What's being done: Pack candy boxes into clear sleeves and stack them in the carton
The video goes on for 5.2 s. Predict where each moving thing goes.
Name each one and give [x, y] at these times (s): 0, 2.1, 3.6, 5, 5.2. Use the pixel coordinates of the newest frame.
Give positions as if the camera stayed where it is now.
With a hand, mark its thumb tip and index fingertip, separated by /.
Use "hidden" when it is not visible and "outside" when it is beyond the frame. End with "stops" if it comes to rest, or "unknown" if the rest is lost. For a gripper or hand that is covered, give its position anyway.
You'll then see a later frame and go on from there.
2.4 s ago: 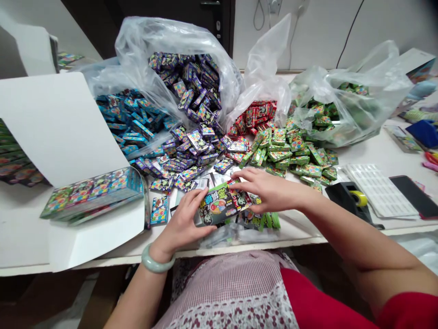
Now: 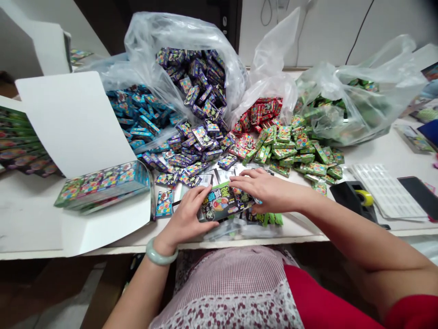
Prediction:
clear sleeve with black and green print: [220, 202] [166, 207] [202, 198] [223, 198] [223, 198]
blue candy box: hidden [132, 116] [253, 186] [237, 188] [236, 190]
left hand: [216, 223]/[212, 187] [155, 217]/[156, 198] [203, 217]/[193, 185] [223, 218]/[215, 184] [226, 216]/[213, 184]
right hand: [255, 204]/[228, 186] [142, 138]/[135, 123] [256, 195]/[253, 185] [241, 207]/[235, 179] [240, 203]/[236, 185]

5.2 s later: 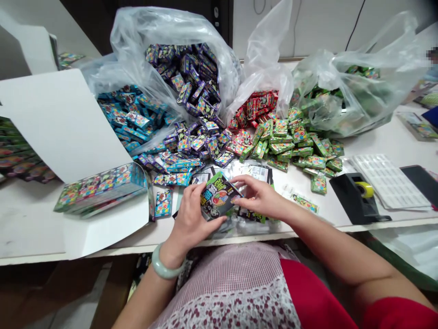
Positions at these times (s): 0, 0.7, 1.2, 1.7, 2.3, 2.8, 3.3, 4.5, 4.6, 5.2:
clear sleeve with black and green print: [219, 196] [233, 223] [228, 225] [225, 225] [242, 215] [240, 214] [239, 213] [234, 220] [235, 223] [84, 189]
blue candy box: [232, 187] [229, 194] [224, 199] [221, 202] [233, 189] [231, 187] [229, 186] [226, 192] [230, 194] hidden
white sticker sheet: [305, 205] [305, 205] [305, 205] [305, 205] [299, 202] [297, 200] [300, 196] hidden hidden hidden
left hand: [223, 215]/[208, 183] [216, 201]/[216, 196] [217, 199]/[215, 199] [213, 211]/[216, 208] [220, 198]/[221, 193] unknown
right hand: [236, 201]/[232, 183] [244, 193]/[245, 192] [230, 197]/[235, 194] [233, 209]/[233, 207] [277, 181]/[274, 175] [312, 197]/[311, 195] [323, 189]/[321, 192] [230, 194]/[234, 192] [231, 196]/[237, 196] [225, 205]/[229, 205]

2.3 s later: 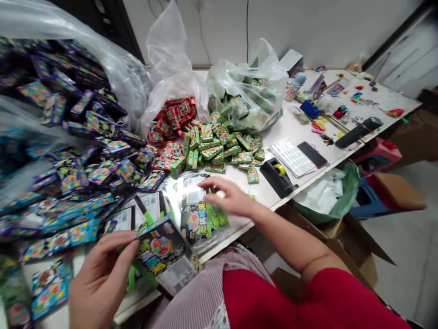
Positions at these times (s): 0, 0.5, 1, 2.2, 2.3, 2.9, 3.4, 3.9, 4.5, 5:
clear sleeve with black and green print: [166, 258] [167, 255] [168, 253] [157, 270] [157, 274] outside outside stops
blue candy box: [153, 227] [152, 225] [151, 223] [144, 235] [149, 235] hidden hidden hidden hidden hidden
clear sleeve with black and green print: hidden hidden hidden hidden hidden hidden [144, 251] [145, 252] [146, 255] [115, 274]
white sticker sheet: [237, 203] [240, 199] [240, 195] hidden hidden hidden [237, 204] stops
right hand: [205, 196]/[201, 190] [249, 193]/[249, 191] [254, 183]/[253, 186] [148, 235]/[156, 229] [147, 240]/[160, 233] [143, 255]/[155, 248] [156, 230]/[153, 227] [138, 235]/[132, 215] [140, 229]/[137, 210] [122, 250]/[130, 241]

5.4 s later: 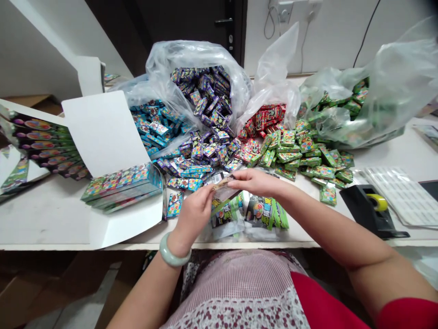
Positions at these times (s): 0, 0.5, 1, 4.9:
clear sleeve with black and green print: [224, 190] [224, 194] [223, 208] [244, 216]
left hand: [213, 195]/[217, 186] [218, 189]/[220, 184] [213, 189]/[212, 184] [234, 193]/[232, 189]
right hand: [229, 184]/[224, 183] [231, 191]/[237, 191] [239, 228]/[243, 222] [306, 185]/[305, 188]

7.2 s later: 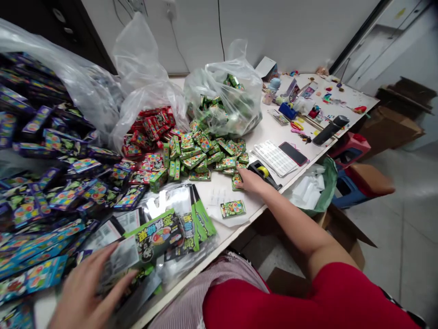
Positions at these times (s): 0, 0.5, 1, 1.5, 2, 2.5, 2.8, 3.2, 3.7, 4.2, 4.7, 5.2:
clear sleeve with black and green print: [151, 241] [158, 238] [100, 253] [89, 277] [103, 279] [114, 275] [117, 274] [111, 274] [92, 281] [80, 278] [87, 279] [107, 276]
green candy box: [237, 181] [237, 182] [221, 189] [173, 220] [159, 236] [149, 245] [146, 248] hidden hidden hidden hidden hidden
red candy box: hidden hidden hidden hidden hidden hidden hidden hidden hidden [144, 163] [182, 207] [172, 224]
left hand: [138, 267]/[129, 237] [155, 251]/[149, 221] [120, 268]/[85, 233] [108, 294]/[71, 260] [114, 303]/[85, 261] [124, 306]/[98, 258] [127, 302]/[100, 256] [124, 296]/[86, 263] [113, 292]/[68, 264] [98, 294]/[49, 270] [110, 294]/[63, 266] [121, 298]/[86, 263]
right hand: [237, 187]/[236, 170] [236, 188]/[237, 175] [227, 182]/[228, 177] [190, 232]/[177, 211] [169, 246]/[130, 233] [161, 254]/[122, 247] [155, 270]/[116, 249] [136, 255]/[118, 233] [134, 193]/[130, 187] [146, 165]/[142, 158] [163, 200]/[162, 198] [189, 230]/[161, 220]

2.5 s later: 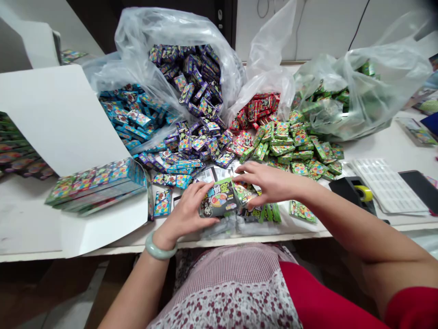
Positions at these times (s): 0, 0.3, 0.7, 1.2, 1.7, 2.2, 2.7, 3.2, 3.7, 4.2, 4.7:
clear sleeve with black and green print: [219, 199] [220, 200] [216, 197] [207, 195] [202, 190] [207, 192] [214, 198] [219, 203] [221, 198] [214, 199] [199, 198]
red candy box: hidden hidden hidden hidden [241, 134] [264, 180] [251, 190] [243, 194] [238, 189] hidden hidden
left hand: [218, 221]/[216, 184] [220, 220]/[216, 183] [217, 215]/[209, 183] [213, 209]/[202, 178] [205, 205]/[194, 176] [213, 208]/[201, 178] [216, 215]/[208, 183] [221, 221]/[216, 185] [222, 219]/[214, 183] [218, 216]/[208, 184] [203, 212]/[189, 182]
right hand: [250, 204]/[231, 185] [243, 213]/[226, 184] [235, 195]/[229, 175] [238, 153]/[235, 147] [242, 136]/[240, 129] [252, 168]/[252, 166] [262, 201]/[245, 182] [254, 206]/[236, 191] [242, 212]/[228, 185] [226, 195]/[217, 184] [212, 156]/[208, 140]

